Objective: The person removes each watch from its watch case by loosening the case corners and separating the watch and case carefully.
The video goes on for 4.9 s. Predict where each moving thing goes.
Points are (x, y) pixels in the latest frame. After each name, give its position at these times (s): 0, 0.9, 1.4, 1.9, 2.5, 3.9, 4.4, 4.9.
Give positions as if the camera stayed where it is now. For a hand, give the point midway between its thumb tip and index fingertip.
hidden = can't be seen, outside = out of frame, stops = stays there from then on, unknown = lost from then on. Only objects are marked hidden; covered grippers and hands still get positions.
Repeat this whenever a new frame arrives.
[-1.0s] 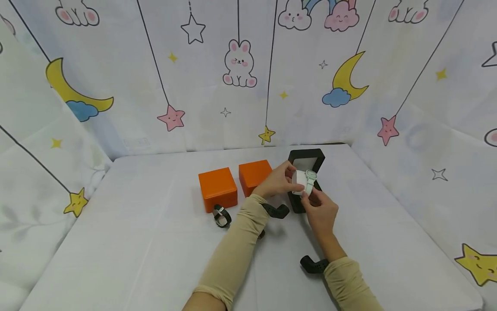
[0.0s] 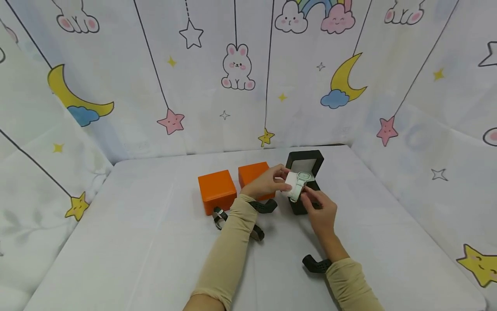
pale green wristwatch: (300, 185) (310, 197) (316, 204) (319, 202) stops
white watch cushion: (294, 184) (297, 197) (299, 194) (302, 191) (305, 189) stops
left hand: (295, 182) (297, 193) (300, 190) (304, 188) (306, 189) stops

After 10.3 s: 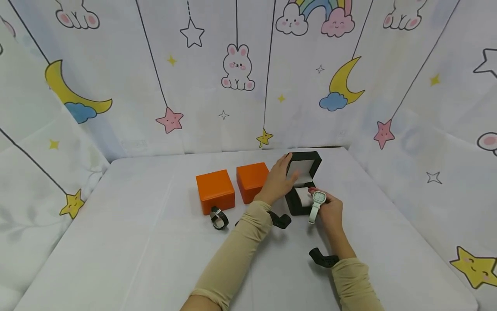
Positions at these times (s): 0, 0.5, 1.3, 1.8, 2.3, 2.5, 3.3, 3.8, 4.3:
pale green wristwatch: (317, 205) (304, 211) (293, 231) (292, 233) (295, 231) (295, 231) (295, 234) (288, 238) (284, 240)
right hand: (313, 190) (299, 199) (291, 221) (291, 221) (288, 218) (290, 217) (285, 221) stops

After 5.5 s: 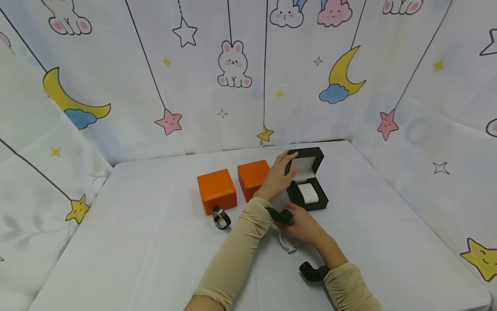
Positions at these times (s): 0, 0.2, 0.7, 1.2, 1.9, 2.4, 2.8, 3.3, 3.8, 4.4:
pale green wristwatch: (287, 241) (288, 241) (290, 235) (285, 227) (286, 225) (289, 230) (291, 231) stops
right hand: (279, 223) (280, 222) (281, 219) (284, 217) (288, 217) (291, 218) (289, 217) (290, 214) (308, 194) (321, 195)

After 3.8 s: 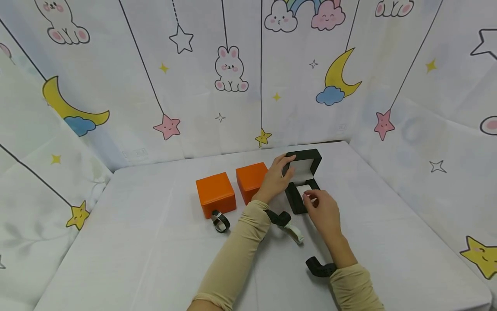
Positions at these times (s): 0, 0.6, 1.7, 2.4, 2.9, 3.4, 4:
left hand: (298, 162) (298, 162) (295, 162) (299, 169) (300, 172) (302, 179) (302, 184)
right hand: (306, 195) (320, 196) (314, 200) unknown

